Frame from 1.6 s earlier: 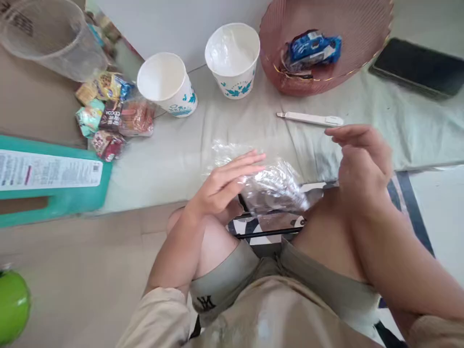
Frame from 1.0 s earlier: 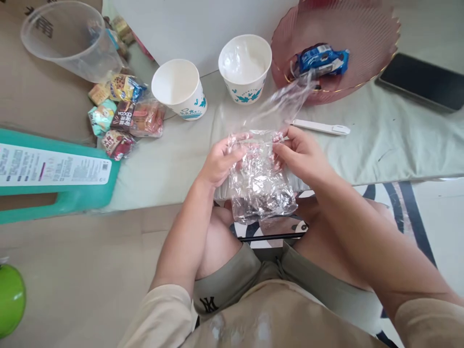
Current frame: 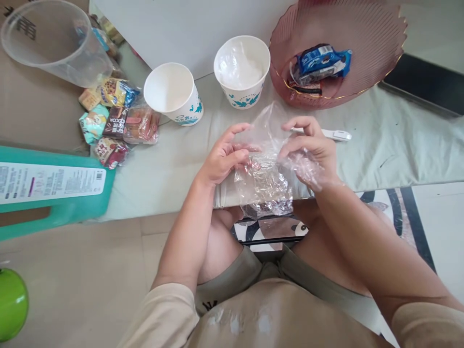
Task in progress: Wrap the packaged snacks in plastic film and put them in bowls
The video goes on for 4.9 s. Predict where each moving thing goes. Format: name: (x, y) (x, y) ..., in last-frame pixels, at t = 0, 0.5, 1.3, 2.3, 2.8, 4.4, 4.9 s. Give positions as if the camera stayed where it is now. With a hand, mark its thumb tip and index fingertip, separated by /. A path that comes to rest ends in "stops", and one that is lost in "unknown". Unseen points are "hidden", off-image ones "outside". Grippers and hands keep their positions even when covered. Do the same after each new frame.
clear plastic film: (267, 164) (262, 167) (260, 149) (261, 147) (271, 137) hidden (240, 71)
left hand: (252, 150)/(252, 132) (239, 135)/(241, 138) (252, 148)/(251, 144) (240, 147)/(235, 135) (267, 152)/(277, 134) (251, 90)/(256, 84) (136, 152)/(95, 150)
right hand: (275, 152)/(274, 158) (284, 160)/(271, 163) (268, 150)/(276, 148) (271, 160)/(275, 140) (267, 156)/(256, 154) (276, 115)/(274, 125) (226, 159)/(230, 166)

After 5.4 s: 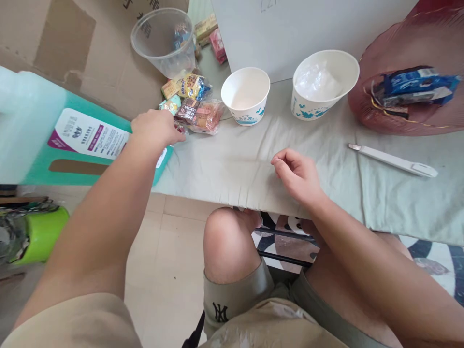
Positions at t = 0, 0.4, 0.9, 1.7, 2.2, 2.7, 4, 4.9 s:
clear plastic film: hidden (274, 148) (333, 143) (312, 148) (312, 137) (293, 141) (297, 152) (289, 148)
red snack packet: (179, 132) (269, 154) (330, 145) (307, 149) (309, 136) (288, 141) (303, 155) (313, 153)
white utility knife: (393, 160) (393, 160) (374, 150) (331, 155) (339, 156) (358, 151) (395, 161) (395, 161)
left hand: (193, 146)/(169, 127) (269, 158)/(267, 144) (339, 161)/(324, 132) (323, 164)/(313, 131) (314, 144)/(295, 119) (291, 143)/(273, 129) (289, 140)/(276, 141) (264, 136)/(253, 125)
right hand: (273, 161)/(274, 169) (297, 156)/(297, 164) (379, 165)/(382, 147) (331, 164)/(319, 160) (339, 163)/(322, 163) (351, 157)/(347, 151) (316, 171)/(318, 139) (364, 157)/(361, 143)

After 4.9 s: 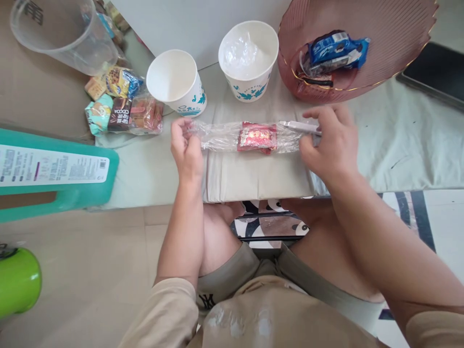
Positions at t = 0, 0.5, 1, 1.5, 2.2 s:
clear plastic film: (233, 136) (234, 138) (243, 168) (252, 171) (244, 163)
red snack packet: (257, 137) (257, 137) (257, 147) stops
left hand: (205, 129)/(193, 119) (213, 144)/(209, 145) (214, 187)/(212, 196) (221, 149)/(216, 126) (233, 156)/(244, 136)
right hand: (301, 133)/(297, 119) (286, 139)/(279, 131) (291, 169)/(284, 168) (287, 153)/(287, 125) (265, 157)/(252, 136)

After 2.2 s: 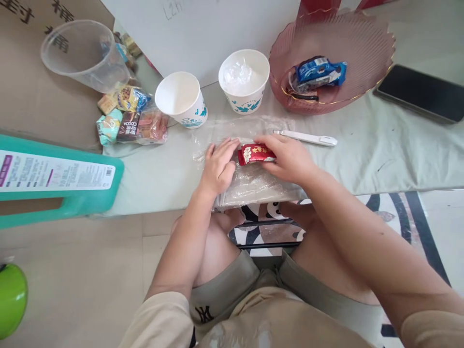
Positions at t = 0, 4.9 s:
red snack packet: (256, 154) (334, 90)
left hand: (232, 163)/(242, 144) (272, 162)/(286, 157)

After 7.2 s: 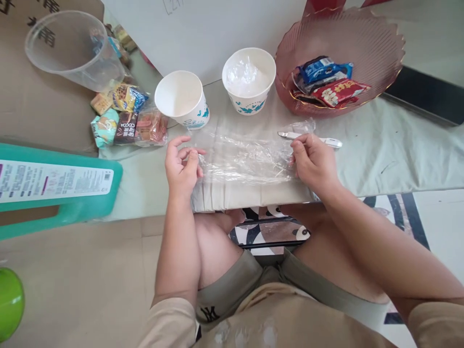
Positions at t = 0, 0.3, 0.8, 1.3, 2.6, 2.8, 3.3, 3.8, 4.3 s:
clear plastic film: (245, 159) (243, 166) (241, 169) (253, 179) (269, 167) (266, 159) (269, 152) (268, 171) (263, 164)
left hand: (197, 151)/(189, 143) (194, 173)/(197, 160) (191, 170)/(187, 157) (246, 208)/(256, 181) (243, 145)/(246, 146) (241, 146)/(239, 145) (249, 154)/(251, 153) (247, 133)/(247, 155) (252, 157)/(244, 139)
right hand: (291, 143)/(291, 148) (288, 154)/(288, 139) (286, 163)/(288, 135) (285, 155)/(278, 132) (281, 142)/(281, 147) (287, 145)/(286, 147) (279, 145)/(279, 144) (282, 166)/(277, 178) (293, 153)/(284, 165)

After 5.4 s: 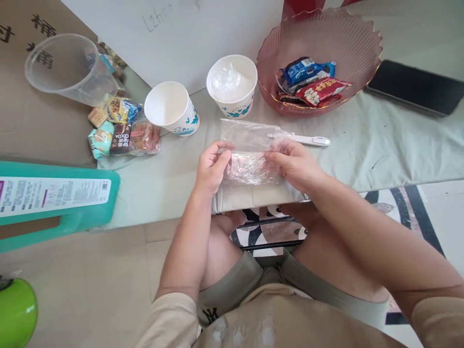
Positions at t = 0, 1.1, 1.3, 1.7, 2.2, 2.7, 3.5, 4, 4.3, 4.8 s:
clear plastic film: (251, 157) (247, 162) (254, 180) (256, 161) (252, 170) (207, 118) (224, 95) (233, 84) stops
film-wrapped orange-brown snack: (145, 137) (145, 137) (145, 137) (145, 137) (145, 137) (145, 137) hidden hidden (141, 139) (155, 148)
right hand: (259, 157)/(272, 154) (270, 159)/(268, 141) (260, 170)/(259, 160) (254, 167)/(257, 162) (260, 156)/(261, 162) (260, 151)/(258, 139) (269, 139)/(262, 142) (245, 155)/(237, 158) (213, 173)/(207, 175) (216, 171)/(210, 175)

